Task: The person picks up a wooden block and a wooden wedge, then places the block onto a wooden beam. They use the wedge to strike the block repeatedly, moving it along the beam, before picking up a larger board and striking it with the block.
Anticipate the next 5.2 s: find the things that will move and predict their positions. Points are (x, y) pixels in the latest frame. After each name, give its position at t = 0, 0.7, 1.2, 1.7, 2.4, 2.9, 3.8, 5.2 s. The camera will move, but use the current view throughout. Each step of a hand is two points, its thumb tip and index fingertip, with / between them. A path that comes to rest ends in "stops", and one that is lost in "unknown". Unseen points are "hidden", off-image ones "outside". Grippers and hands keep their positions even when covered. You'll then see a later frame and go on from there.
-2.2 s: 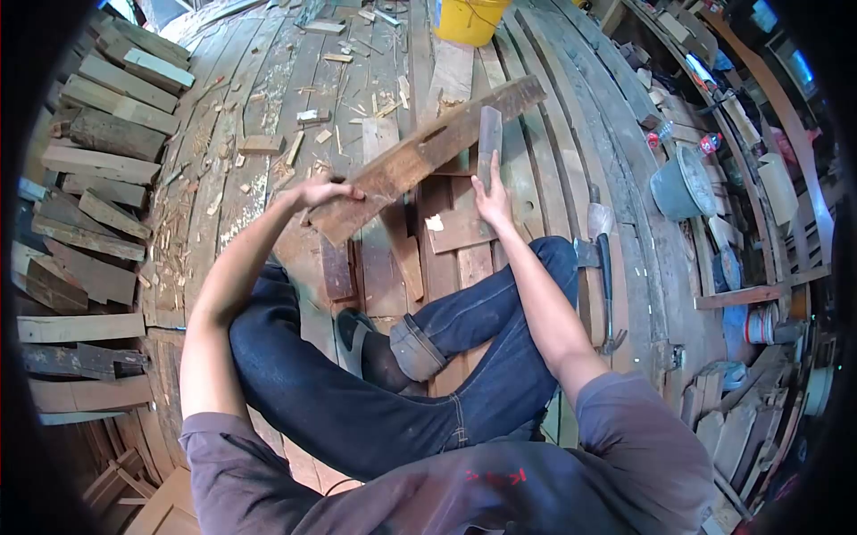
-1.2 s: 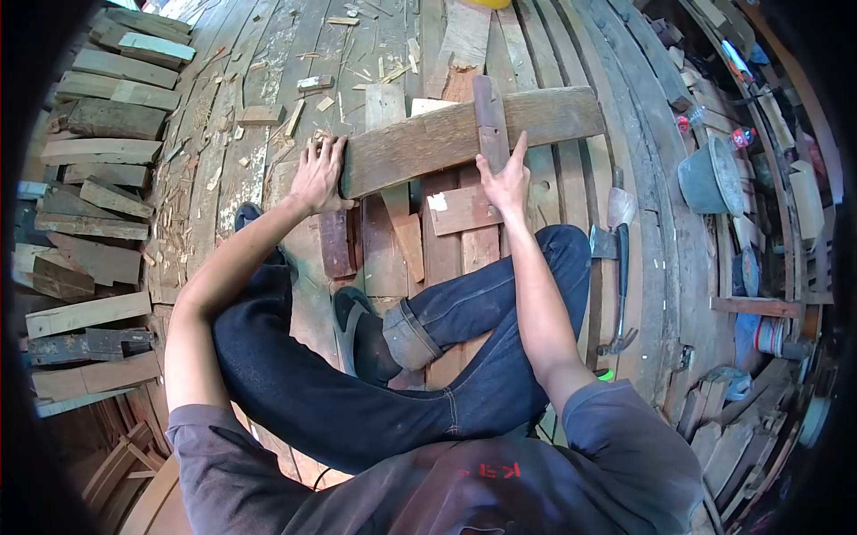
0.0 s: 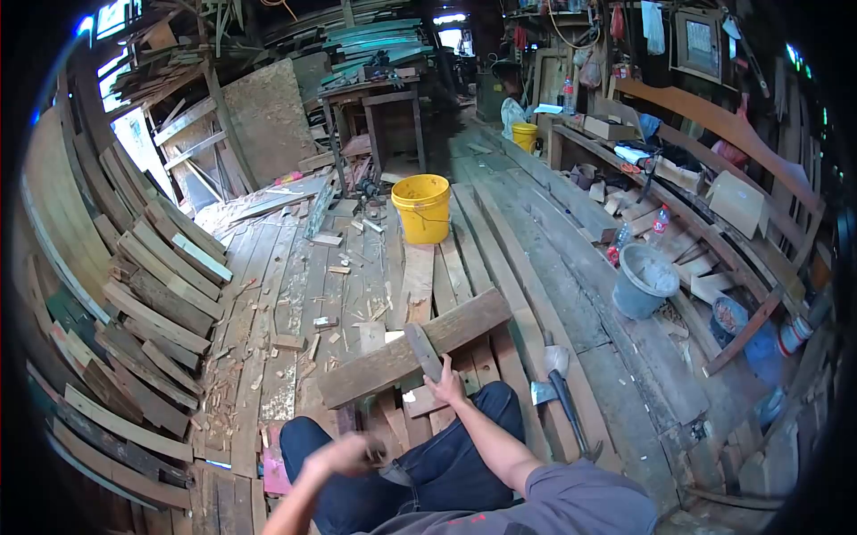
small flat wooden sanding block: (427, 358) (427, 369) (424, 369) (420, 364) (414, 367) (410, 368) (437, 337) (472, 324)
left hand: (375, 465)/(381, 455) (388, 534)/(395, 525) (392, 522)/(397, 518) (326, 415)/(323, 406) (322, 382)/(315, 377) (325, 381)/(315, 371) (341, 407)/(328, 365) (338, 407)/(326, 366)
right hand: (425, 378)/(444, 354) (424, 388)/(443, 365) (423, 390)/(441, 368) (419, 385)/(435, 366) (415, 390)/(426, 375) (413, 389)/(427, 376) (445, 358)/(461, 343) (462, 336)/(483, 331)

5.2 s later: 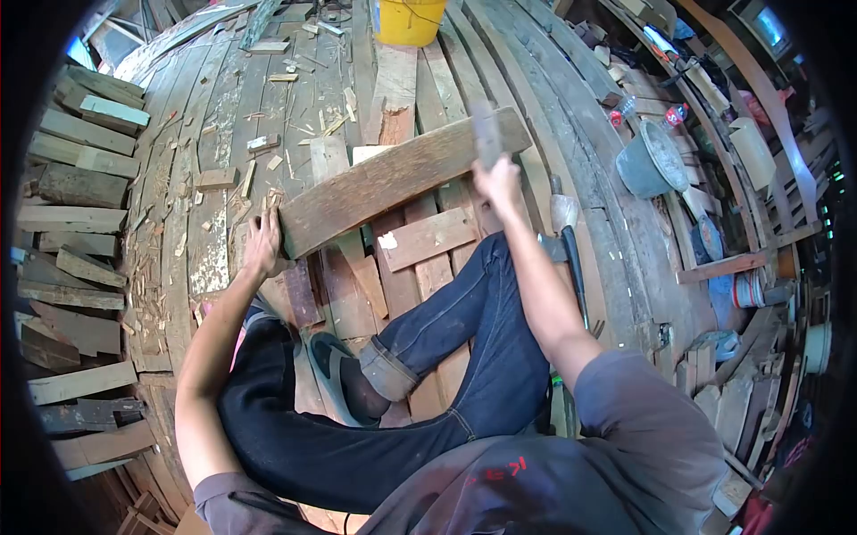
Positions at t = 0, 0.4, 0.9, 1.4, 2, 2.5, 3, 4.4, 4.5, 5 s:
small flat wooden sanding block: (487, 147) (480, 148) (431, 179) (521, 142) (534, 146) (474, 177) (510, 161) (502, 150) (476, 157) (427, 184)
right hand: (474, 162)/(499, 160) (467, 164)/(488, 164) (448, 209)/(458, 185) (504, 163)/(521, 158) (517, 173)/(535, 164) (495, 198)/(508, 180) (511, 194)/(526, 186) (493, 175)/(512, 173) (479, 188)/(497, 175) (455, 218)/(469, 196)

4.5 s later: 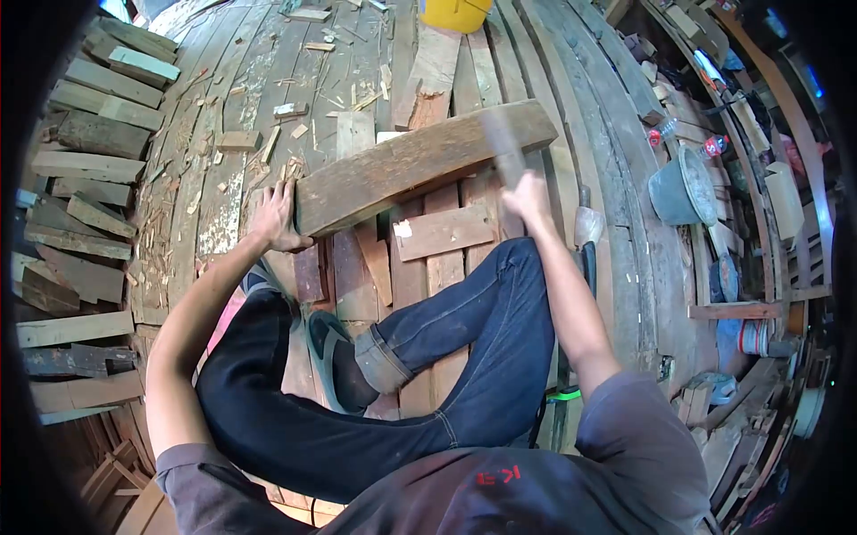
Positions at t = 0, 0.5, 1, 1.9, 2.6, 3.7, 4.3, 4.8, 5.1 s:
small flat wooden sanding block: (508, 155) (452, 176) (543, 152) (527, 144) (463, 161) (459, 160) (533, 141) (518, 145) (450, 174)
left hand: (306, 243)/(287, 177) (304, 245)/(289, 175) (309, 254)/(294, 183) (311, 250)/(293, 181) (315, 259)/(294, 189) (319, 268)/(297, 200) stops
right hand: (505, 188)/(527, 178) (476, 216)/(494, 195) (525, 168)/(547, 181) (514, 149)/(534, 171) (458, 182)/(487, 183) (466, 184)/(492, 180) (513, 148)/(533, 169) (502, 154)/(526, 176) (462, 198)/(493, 189)

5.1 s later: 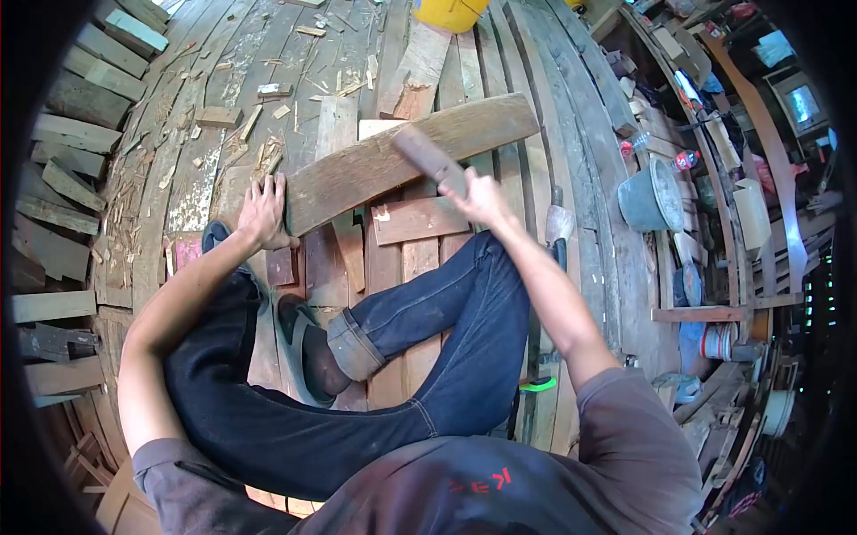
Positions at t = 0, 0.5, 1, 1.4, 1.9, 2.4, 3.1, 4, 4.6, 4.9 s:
small flat wooden sanding block: (434, 162) (438, 167) (448, 152) (468, 151) (462, 150) (480, 159) (492, 152) (527, 142) (513, 177) (497, 186)
left hand: (292, 244)/(278, 172) (292, 241)/(277, 169) (292, 242)/(277, 171) (288, 235)/(276, 164) (278, 221)/(278, 148) (274, 215)/(276, 142) (267, 205)/(278, 138) (273, 212)/(277, 143) stops
right hand: (445, 185)/(473, 180) (450, 197)/(472, 187) (457, 171)/(480, 170) (465, 175)/(483, 171) (455, 173)/(465, 173) (488, 184)/(510, 180) (494, 176)/(507, 166) (517, 151)/(522, 165) (516, 165)/(498, 176) (503, 171)/(486, 185)

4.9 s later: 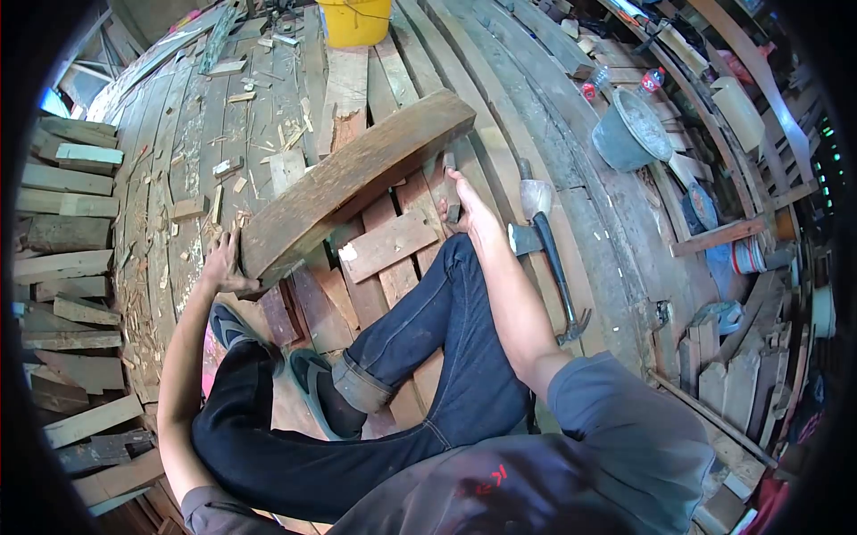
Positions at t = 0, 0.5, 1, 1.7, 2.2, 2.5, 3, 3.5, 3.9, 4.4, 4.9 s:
long brown wooden plank: (355, 181) (349, 177) (350, 179) (349, 182) (343, 188) (339, 186) (333, 187) (343, 188) (347, 185) (347, 184) (369, 173)
small flat wooden sanding block: (451, 185) (447, 179) (475, 161) (350, 212) (380, 181) (362, 189) (353, 198) (342, 230) (332, 239) (374, 188) (372, 193)
left hand: (255, 289)/(233, 225) (253, 286)/(232, 225) (257, 291)/(235, 226) (258, 293)/(232, 228) (250, 283)/(232, 219) (247, 279)/(236, 227) (248, 280)/(238, 231) (252, 283)/(235, 224) (261, 296)/(238, 237) (264, 288)/(238, 237) (294, 281)/(262, 222)
right hand: (451, 168)/(442, 187) (445, 168)/(437, 192) (472, 166)/(483, 172) (370, 243)/(389, 214) (368, 221)/(396, 207) (364, 226)/(393, 201) (358, 235)/(387, 207) (362, 263)/(384, 227) (354, 265)/(373, 232) (380, 210)/(408, 191) (396, 217)/(405, 176)

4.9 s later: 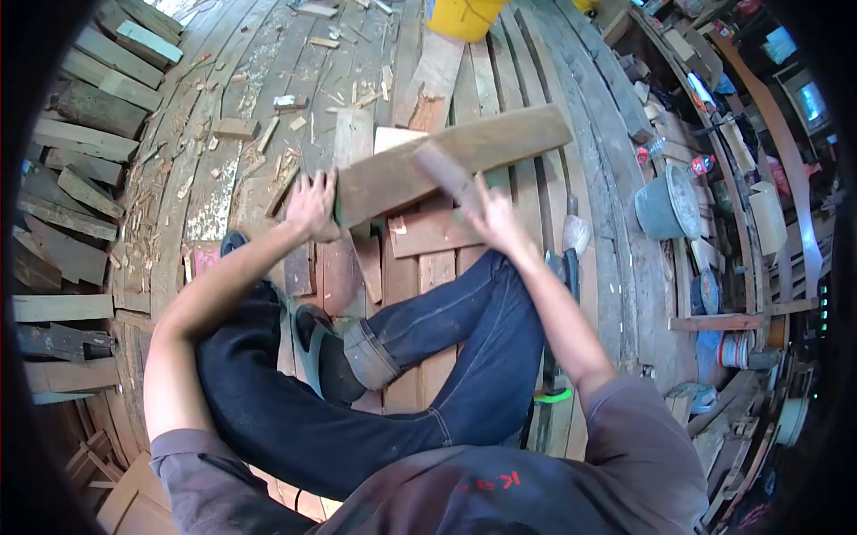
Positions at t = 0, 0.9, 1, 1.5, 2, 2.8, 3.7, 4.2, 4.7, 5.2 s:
long brown wooden plank: (453, 158) (451, 160) (454, 158) (458, 156) (484, 151) (473, 148) (432, 159) (431, 158) (419, 161) (409, 163)
small flat wooden sanding block: (450, 178) (499, 163) (438, 182) (438, 184) (534, 161) (510, 170) (455, 171) (440, 167) (395, 190) (353, 206)
left hand: (340, 234)/(329, 164) (342, 223)/(331, 154) (343, 223)/(331, 154) (348, 223)/(333, 152) (477, 159)/(466, 131) (463, 164)/(448, 126) (338, 226)/(324, 202) (293, 172)/(308, 196) (279, 164)/(309, 196) (270, 157)/(311, 191)
right hand: (466, 208)/(485, 174) (487, 175)/(507, 179) (455, 200)/(476, 185) (438, 211)/(455, 198) (530, 176)/(517, 178) (499, 182)/(498, 182) (456, 201)/(471, 166) (432, 194)/(458, 161) (396, 230)/(415, 185) (375, 242)/(376, 190)

